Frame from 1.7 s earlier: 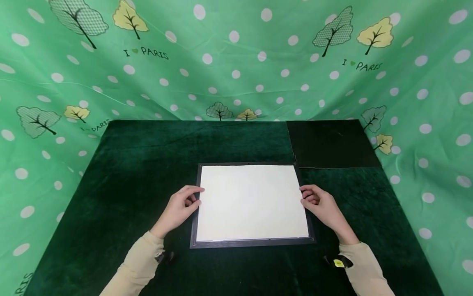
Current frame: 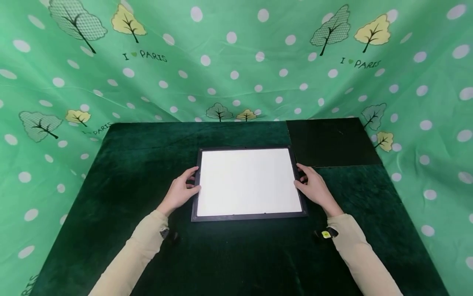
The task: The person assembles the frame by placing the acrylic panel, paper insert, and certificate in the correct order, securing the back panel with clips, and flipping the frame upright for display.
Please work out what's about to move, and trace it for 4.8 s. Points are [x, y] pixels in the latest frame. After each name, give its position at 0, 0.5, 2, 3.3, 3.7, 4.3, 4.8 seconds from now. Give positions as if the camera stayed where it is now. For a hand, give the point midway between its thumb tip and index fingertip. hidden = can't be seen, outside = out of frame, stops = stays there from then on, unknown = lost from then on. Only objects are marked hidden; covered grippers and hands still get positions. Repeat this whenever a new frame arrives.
black back panel with stand: [330, 141] [330, 141] [330, 141] [342, 141] [348, 138] [351, 137] [333, 141]
left hand: [195, 178] [196, 170] [258, 179] [298, 169] [303, 158] [297, 149] [280, 146]
right hand: [295, 173] [294, 167] [370, 151] [390, 146] [402, 145] [411, 149] [385, 155]

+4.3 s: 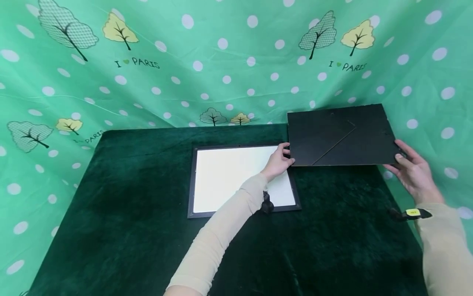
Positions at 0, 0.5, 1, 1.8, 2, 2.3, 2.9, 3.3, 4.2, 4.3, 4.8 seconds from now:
black back panel with stand: [341, 136] [324, 141] [298, 147] [272, 161] [267, 163] [255, 168] [241, 176] stops
left hand: [291, 150] [274, 148] [250, 155] [222, 172] [215, 177] [204, 184] [190, 196] [188, 196] [191, 177] [191, 177] [189, 171]
right hand: [399, 147] [375, 154] [345, 160] [320, 171] [314, 173] [304, 176] [289, 182] [287, 183] [285, 184] [285, 184] [286, 177]

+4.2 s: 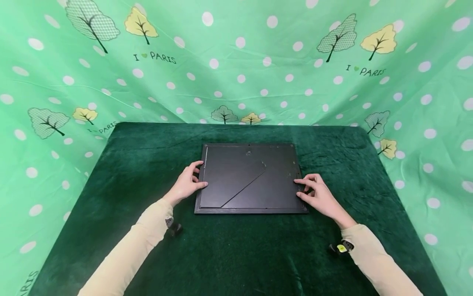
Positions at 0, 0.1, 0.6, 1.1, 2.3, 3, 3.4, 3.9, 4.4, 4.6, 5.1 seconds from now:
left hand: [201, 174] [201, 174] [199, 167] [199, 159] [200, 160] [199, 156] stops
right hand: [295, 187] [295, 186] [296, 179] [296, 178] stops

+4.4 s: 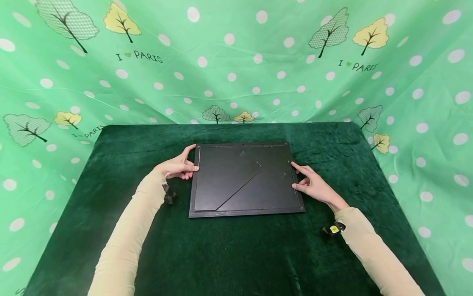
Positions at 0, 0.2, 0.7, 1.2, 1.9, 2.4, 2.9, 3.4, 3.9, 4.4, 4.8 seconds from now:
left hand: [193, 156] [193, 156] [193, 156] [194, 157] [194, 156] [194, 158] [198, 163] [200, 163] unknown
right hand: [290, 174] [291, 174] [290, 174] [290, 174] [291, 174] [287, 176] [262, 189] [259, 186] [258, 186] [257, 186] [241, 192]

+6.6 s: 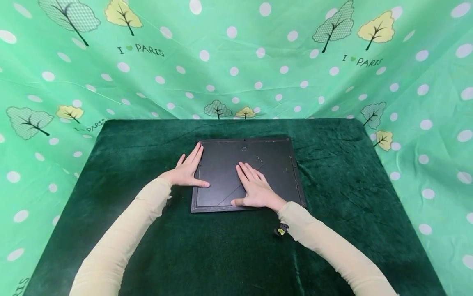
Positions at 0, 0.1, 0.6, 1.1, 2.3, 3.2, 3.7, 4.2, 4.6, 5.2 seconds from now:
right hand: [231, 185] [231, 184] [231, 185] [230, 187] [235, 185] [285, 168] [298, 173] [296, 173] stops

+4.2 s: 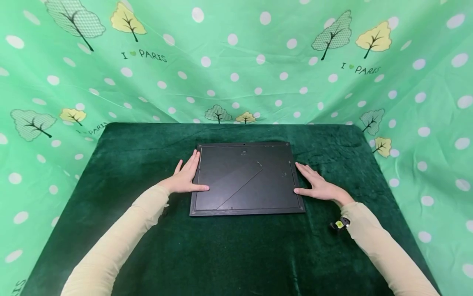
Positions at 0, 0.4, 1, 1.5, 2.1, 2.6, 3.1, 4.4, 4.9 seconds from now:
right hand: [295, 177] [292, 177] [292, 178] [293, 179] [290, 156] [290, 153] stops

